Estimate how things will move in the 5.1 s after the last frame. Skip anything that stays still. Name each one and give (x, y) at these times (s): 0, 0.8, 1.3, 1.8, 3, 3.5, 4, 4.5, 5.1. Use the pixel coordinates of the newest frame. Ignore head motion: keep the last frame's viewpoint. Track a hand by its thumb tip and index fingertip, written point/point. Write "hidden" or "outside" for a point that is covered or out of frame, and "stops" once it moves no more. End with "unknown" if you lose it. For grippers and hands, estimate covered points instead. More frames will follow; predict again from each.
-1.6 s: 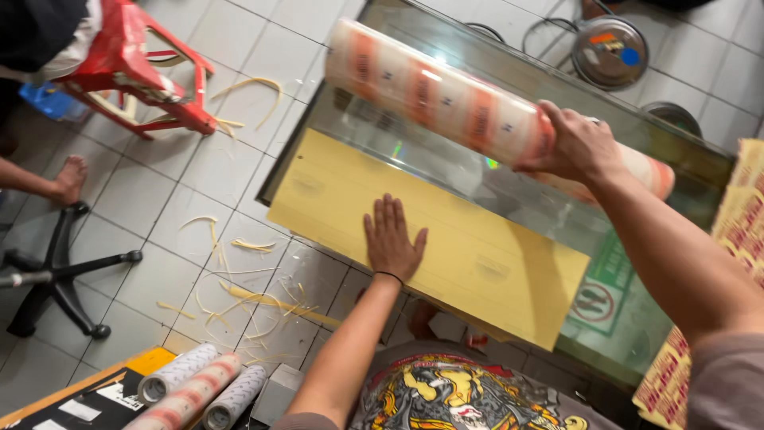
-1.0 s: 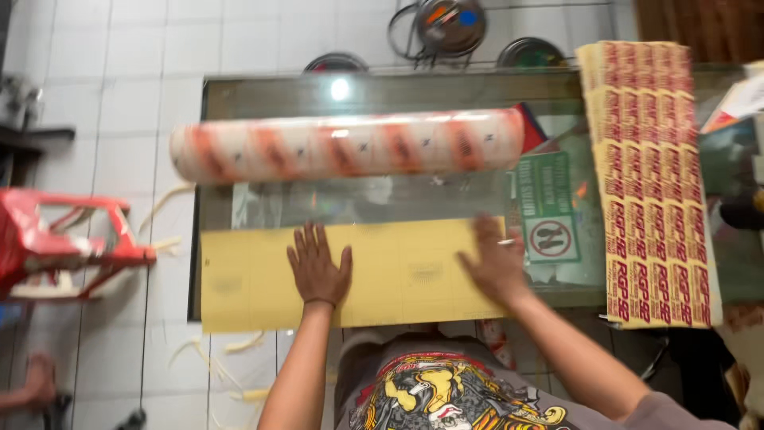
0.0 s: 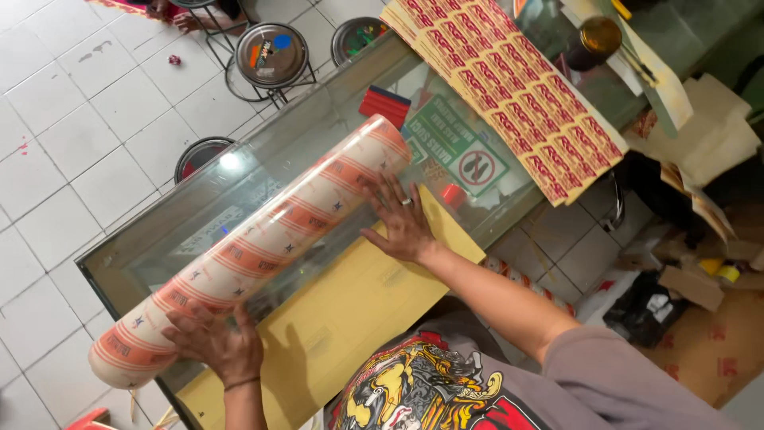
large orange-and-white transfer tape roll: (253, 251) (265, 232) (268, 228) (249, 262) stops
yellow sticker sheet with red and white logos: (334, 320) (334, 320) (334, 320) (334, 320) (320, 322) (315, 322) (317, 329) stops
yellow craft knife: hidden hidden (369, 206) (160, 388) (154, 403) (201, 367) (263, 312) (307, 273) (369, 221)
left hand: (238, 316)/(184, 319) (242, 291)/(195, 285) (226, 296)/(177, 301) (177, 390)/(167, 399) (162, 404)/(171, 396) (166, 396)/(174, 390) (165, 395)/(171, 392) stops
right hand: (366, 233)/(369, 188) (635, 66)/(638, 70) (400, 210)/(393, 209) (212, 349)/(204, 345) (193, 369)/(207, 351) (236, 337)/(249, 323) (299, 292)/(298, 285) (344, 260)/(341, 255) (400, 209)/(401, 211)

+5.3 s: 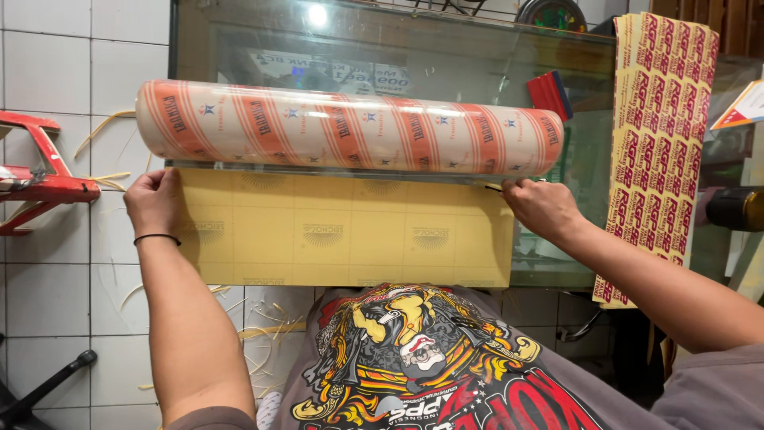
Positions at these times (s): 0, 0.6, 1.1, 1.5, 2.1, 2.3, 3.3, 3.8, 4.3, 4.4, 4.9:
large orange-and-white transfer tape roll: (350, 128) (350, 128) (381, 122) (284, 71) (54, 82) (100, 112) (142, 144) (135, 156) (143, 151) stops
yellow sticker sheet with red and white logos: (340, 228) (345, 231) (367, 237) (367, 237) (320, 225) (294, 230) (262, 252) (251, 248) (352, 231) (349, 230) (352, 220)
yellow craft knife: (494, 188) (570, 189) (584, 190) stops
left hand: (174, 176)/(177, 180) (168, 172)/(164, 167) (131, 70)/(157, 110) (29, 90)/(29, 110) (274, 217)/(235, 197) (275, 219)/(236, 200) (290, 233)/(255, 214) (276, 227)/(239, 206) (275, 215)/(226, 178) (273, 216)/(242, 160) (243, 156)/(239, 150)
right hand: (507, 199)/(518, 200) (568, 209)/(584, 184) (540, 130)/(538, 130) (450, 22)/(457, 25) outside/(0, 46) (93, 113)/(105, 117) (159, 172)/(160, 171) (161, 189)/(150, 174) (398, 155)/(401, 128) (470, 204)/(477, 168) (498, 184)/(505, 179)

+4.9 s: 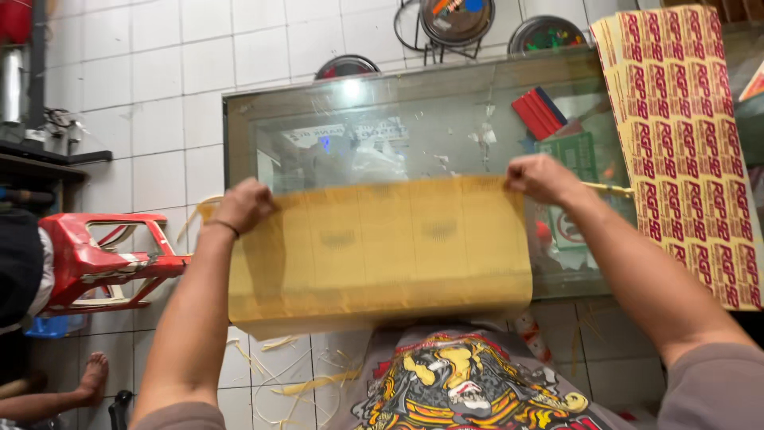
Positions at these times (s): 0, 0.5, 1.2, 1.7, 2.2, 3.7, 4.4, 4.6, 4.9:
yellow sticker sheet with red and white logos: (380, 251) (210, 33) (371, 159) (371, 172) stops
red squeegee with blue edge: (540, 113) (540, 113) (540, 113) (536, 101) (420, 155) (406, 177) (330, 215) (367, 188) (196, 209)
left hand: (277, 208)/(274, 205) (131, 78)/(141, 84) (293, 259)/(298, 247) (337, 260)/(314, 240) (319, 235)/(303, 210) (319, 237)/(309, 213) (341, 212)/(340, 218) (364, 191)/(360, 209) (196, 209)/(208, 228)
right hand: (506, 194)/(513, 188) (580, 21)/(577, 31) (512, 237)/(507, 223) (532, 139)/(549, 95) (408, 179)/(422, 168) (422, 190)/(418, 188) (378, 227)/(376, 204) (422, 200)/(441, 177) (422, 202)/(442, 180)

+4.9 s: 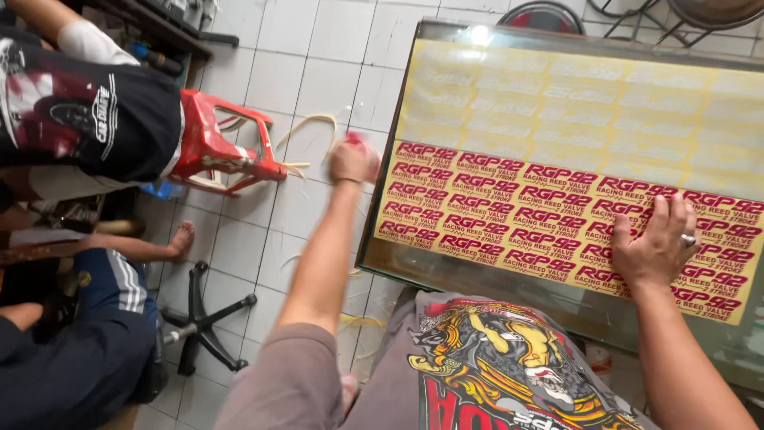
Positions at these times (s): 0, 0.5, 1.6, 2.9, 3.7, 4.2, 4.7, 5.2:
red squeegee with blue edge: (355, 143) (510, 210) (329, 179) (331, 119) (323, 96) (525, 142) outside outside
left hand: (362, 147)/(360, 167) (523, 213)/(501, 226) (341, 180)/(324, 187) (341, 115)/(327, 129) (328, 90)/(322, 105) (512, 161)/(493, 148) (495, 183)/(485, 144) (492, 184)/(483, 146)
right hand: (625, 226)/(660, 208) (564, 208)/(573, 194) (517, 203)/(527, 179) (543, 158)/(556, 131) (547, 158)/(563, 133) (504, 162)/(511, 163) outside outside

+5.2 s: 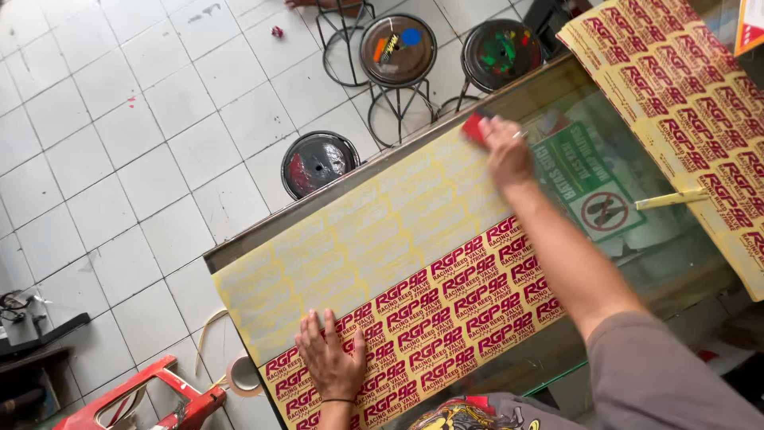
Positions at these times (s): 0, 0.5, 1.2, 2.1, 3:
red squeegee with blue edge: (477, 129) (495, 135) (580, 212) (408, 338) outside
left hand: (362, 342)/(330, 321) (361, 340)/(330, 317) (361, 347)/(332, 325) (433, 345)/(421, 334) outside
right hand: (489, 143)/(481, 129) (507, 148)/(503, 139) (568, 234)/(584, 249) (453, 398)/(432, 382) (469, 344)/(468, 320)

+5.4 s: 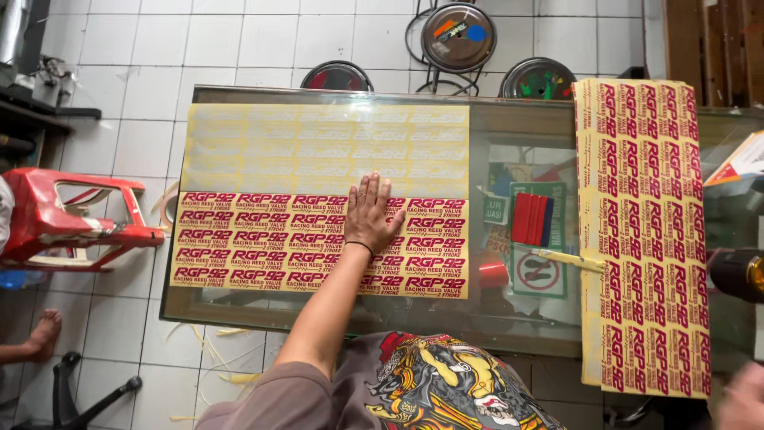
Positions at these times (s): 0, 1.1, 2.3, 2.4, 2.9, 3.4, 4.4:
yellow craft knife: (571, 259) (563, 276) (496, 277) (516, 278) (401, 223) (409, 215) (430, 247)
long metal ruler: hidden (449, 202) (442, 185) (450, 184) (307, 214) (304, 212) (318, 214)
left hand: (405, 216)/(389, 187) (452, 178)/(445, 137) (325, 269)/(290, 241) (305, 272)/(263, 249) (255, 258)/(235, 249) (214, 211)/(175, 202) (224, 217)/(176, 211)
right hand: (724, 351)/(730, 374) (546, 280)/(548, 265) (492, 295)/(500, 291) (502, 287)/(514, 277) (400, 245)/(408, 231) (402, 226)/(408, 217) (428, 252)/(428, 229)

